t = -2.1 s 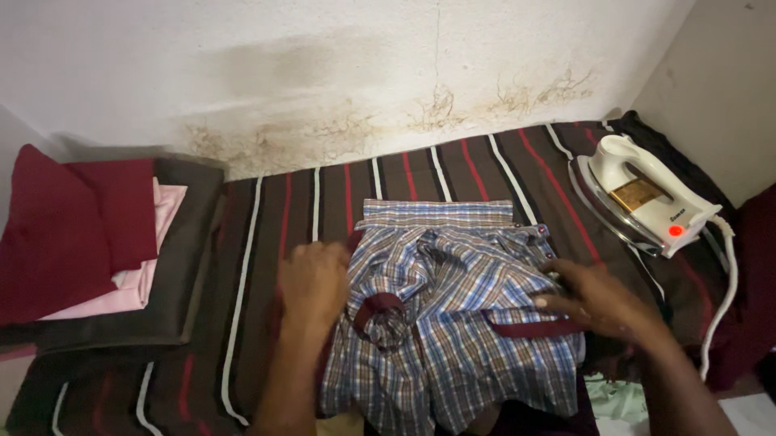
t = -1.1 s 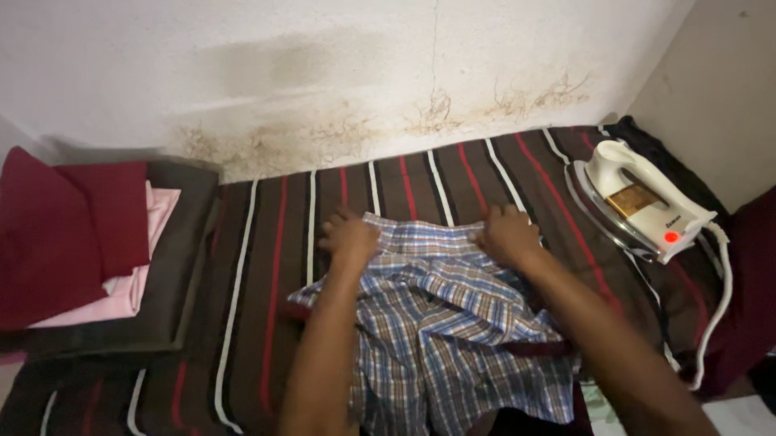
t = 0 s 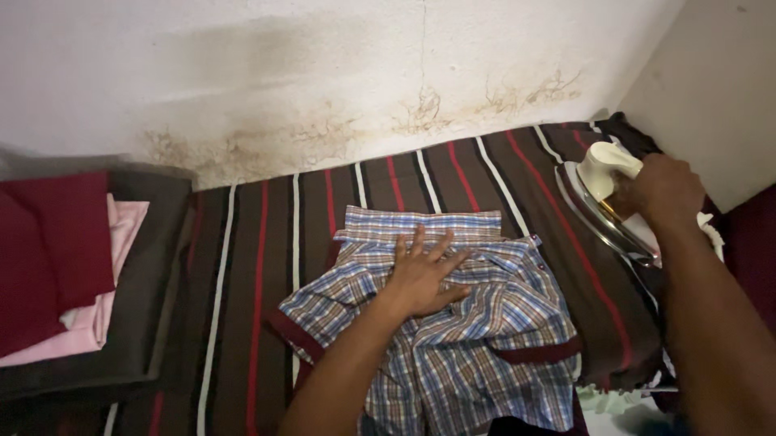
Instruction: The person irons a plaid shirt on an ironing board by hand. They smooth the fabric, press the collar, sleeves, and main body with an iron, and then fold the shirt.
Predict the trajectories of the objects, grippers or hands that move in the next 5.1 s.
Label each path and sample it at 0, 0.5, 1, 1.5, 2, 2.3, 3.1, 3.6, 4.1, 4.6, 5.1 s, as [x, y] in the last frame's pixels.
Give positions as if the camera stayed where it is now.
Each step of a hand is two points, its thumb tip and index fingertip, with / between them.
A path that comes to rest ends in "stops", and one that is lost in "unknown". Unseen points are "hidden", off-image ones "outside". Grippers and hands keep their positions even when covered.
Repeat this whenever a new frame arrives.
white electric iron: [628, 206] [532, 197] [479, 227] [465, 224] [464, 224] [450, 226] [426, 232] [412, 221] [407, 219] [421, 217] [409, 217]
left hand: [468, 294]/[467, 251] [421, 265]/[403, 257] [357, 240]/[341, 242] [354, 232]/[341, 231] [349, 230]/[342, 230] [339, 228]/[336, 228] [321, 218]/[320, 219] [315, 217]/[319, 215] [302, 213]/[314, 212] [312, 213]/[316, 213] [318, 217]/[310, 212]
right hand: [609, 190]/[643, 183] [525, 180]/[555, 167] [475, 212]/[489, 197] [462, 210]/[471, 195] [455, 211]/[464, 198] [449, 212]/[453, 200] [425, 216]/[425, 203] [403, 207]/[415, 197] [404, 204]/[409, 194] [418, 203]/[425, 196] [409, 200]/[416, 193]

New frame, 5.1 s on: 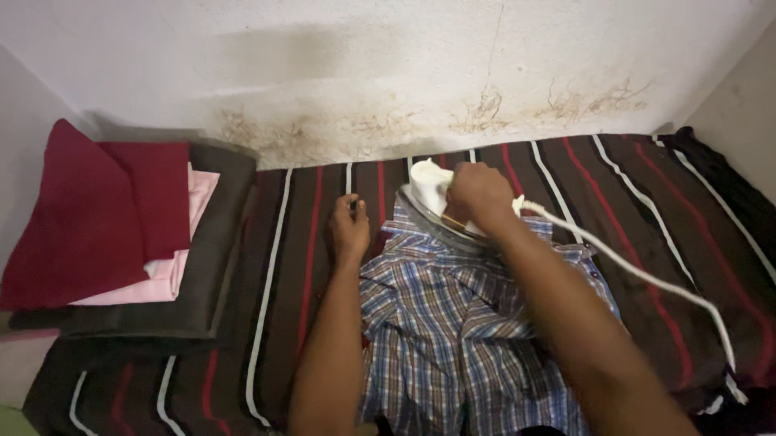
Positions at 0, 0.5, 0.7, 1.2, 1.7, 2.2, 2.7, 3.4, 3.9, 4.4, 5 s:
white electric iron: [455, 210] [450, 215] [452, 218] [521, 225] [515, 216] [521, 214] [518, 227] [494, 213] [472, 215] [458, 223] [445, 212]
left hand: [362, 204]/[355, 198] [359, 202]/[357, 199] [366, 207]/[361, 204] [390, 222]/[376, 213] [388, 220]/[377, 213] [386, 222]/[374, 215] [388, 222]/[377, 215] [385, 226]/[377, 220] [374, 223]/[368, 215] [359, 210]/[356, 204] [350, 207]/[350, 203]
right hand: [455, 193]/[462, 188] [447, 201]/[454, 194] [447, 204]/[454, 195] [515, 212]/[518, 199] [512, 204]/[515, 189] [515, 203]/[523, 194] [515, 216]/[518, 204] [488, 200]/[494, 190] [462, 202]/[467, 189] [452, 212]/[452, 197] [440, 198]/[444, 182]

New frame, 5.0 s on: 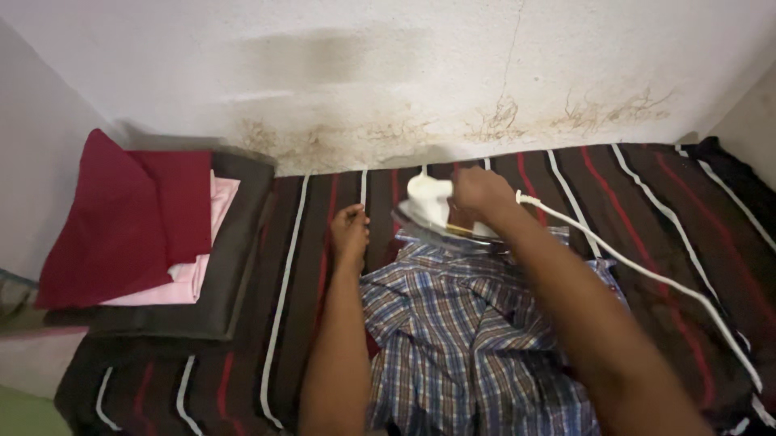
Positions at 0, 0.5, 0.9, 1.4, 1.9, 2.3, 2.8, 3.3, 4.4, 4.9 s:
white electric iron: [457, 217] [454, 213] [458, 223] [464, 224] [475, 222] [482, 219] [517, 222] [530, 214] [525, 214] [510, 219]
left hand: [363, 211]/[364, 207] [363, 208]/[365, 206] [363, 208]/[365, 205] [367, 210]/[369, 207] [373, 212]/[373, 208] [381, 216]/[378, 210] [411, 229]/[388, 213] [408, 229]/[387, 213] stops
right hand: [452, 203]/[457, 188] [450, 202]/[457, 190] [455, 212]/[453, 198] [457, 213]/[460, 202] [470, 210]/[472, 200] [478, 206]/[479, 194] [512, 209]/[519, 198] [525, 205]/[543, 194] [513, 198]/[531, 194] [503, 202]/[516, 195]

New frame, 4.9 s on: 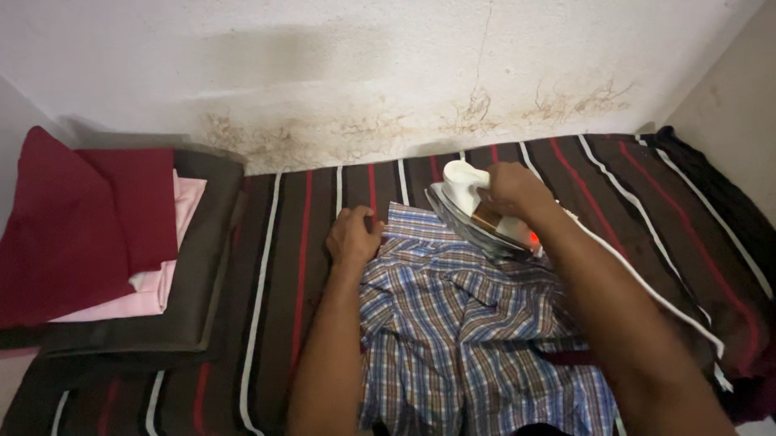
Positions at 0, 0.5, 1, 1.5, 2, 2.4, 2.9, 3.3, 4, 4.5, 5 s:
blue plaid shirt with maroon trim: [478, 327] [478, 327] [478, 327] [478, 327] [478, 327] [465, 321] [502, 301] [537, 116] [453, 283] [455, 284] [503, 338]
white electric iron: [487, 213] [476, 209] [544, 225] [630, 187] [664, 180] stops
left hand: [381, 225]/[369, 214] [378, 223]/[368, 212] [377, 222]/[367, 210] [375, 222]/[365, 209] [373, 220]/[364, 208] [451, 241]/[442, 208] [430, 186]/[419, 172] outside [424, 363]/[399, 331] [416, 376]/[387, 348] [323, 372]/[315, 353]
right hand: [480, 196]/[493, 189] [470, 193]/[480, 182] [546, 214]/[548, 202] [633, 182]/[656, 165] [603, 285]/[606, 264] [593, 362]/[629, 351] [703, 372]/[697, 367] outside [511, 338]/[537, 302] [549, 224]/[557, 211] [687, 412]/[707, 411]

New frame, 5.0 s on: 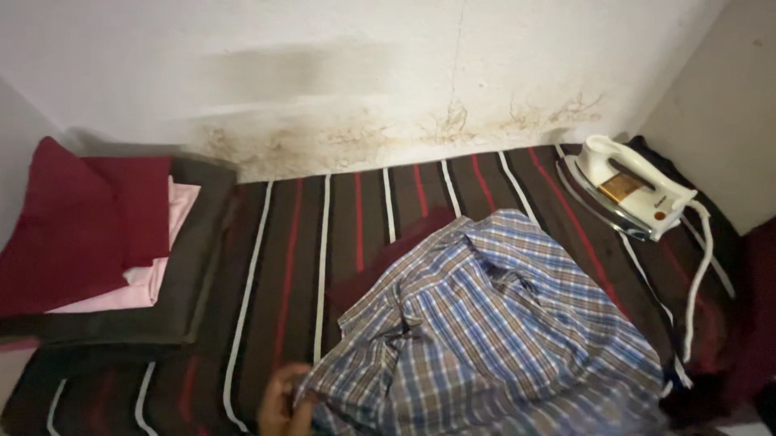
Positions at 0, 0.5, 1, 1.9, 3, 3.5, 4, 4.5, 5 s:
blue plaid shirt with maroon trim: [485, 339] [474, 334] [448, 283] [461, 304] [470, 305] [469, 305] [455, 277] [449, 263] [456, 261]
left hand: [312, 368]/[305, 351] [387, 320]/[359, 293] [337, 203]/[322, 188] [330, 226]/[338, 229] [423, 236]/[426, 237] [410, 237]/[379, 230] [390, 202]/[378, 192] [408, 268]/[388, 229] [365, 364]/[362, 353]
right hand: [659, 407]/[678, 406] [494, 258]/[513, 209] [508, 199]/[532, 190] [562, 196]/[560, 199] [523, 206]/[519, 189] [475, 227]/[479, 207] [486, 188]/[490, 179] [482, 256]/[495, 220] [557, 347]/[547, 326]

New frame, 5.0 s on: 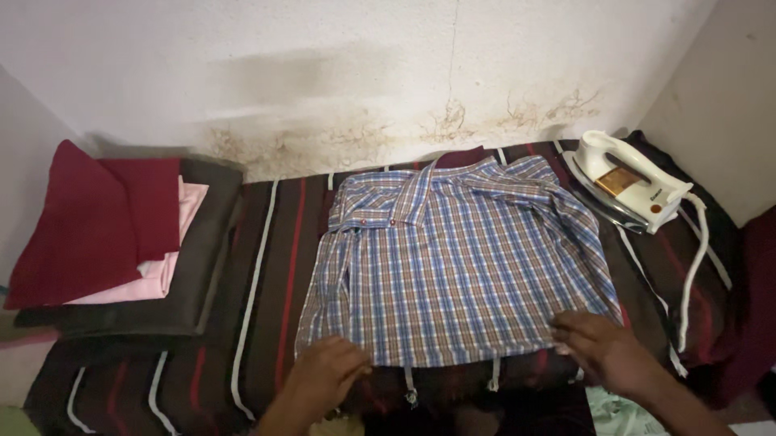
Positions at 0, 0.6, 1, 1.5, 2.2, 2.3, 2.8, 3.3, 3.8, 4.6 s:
left hand: [369, 371]/[366, 360] [439, 227]/[412, 206] [411, 192]/[392, 187] [407, 202]/[388, 204] [393, 374]/[392, 322] [385, 404]/[387, 350] [365, 372]/[362, 363] [422, 213]/[405, 194] [395, 195]/[383, 194] [400, 204]/[389, 211]
right hand: [561, 352]/[551, 331] [456, 223]/[464, 198] [455, 183]/[475, 161] [464, 191]/[481, 169] [526, 331]/[523, 276] [538, 377]/[524, 304] [563, 358]/[553, 336] [473, 208]/[475, 189] [484, 176]/[487, 175] [472, 192]/[486, 171]

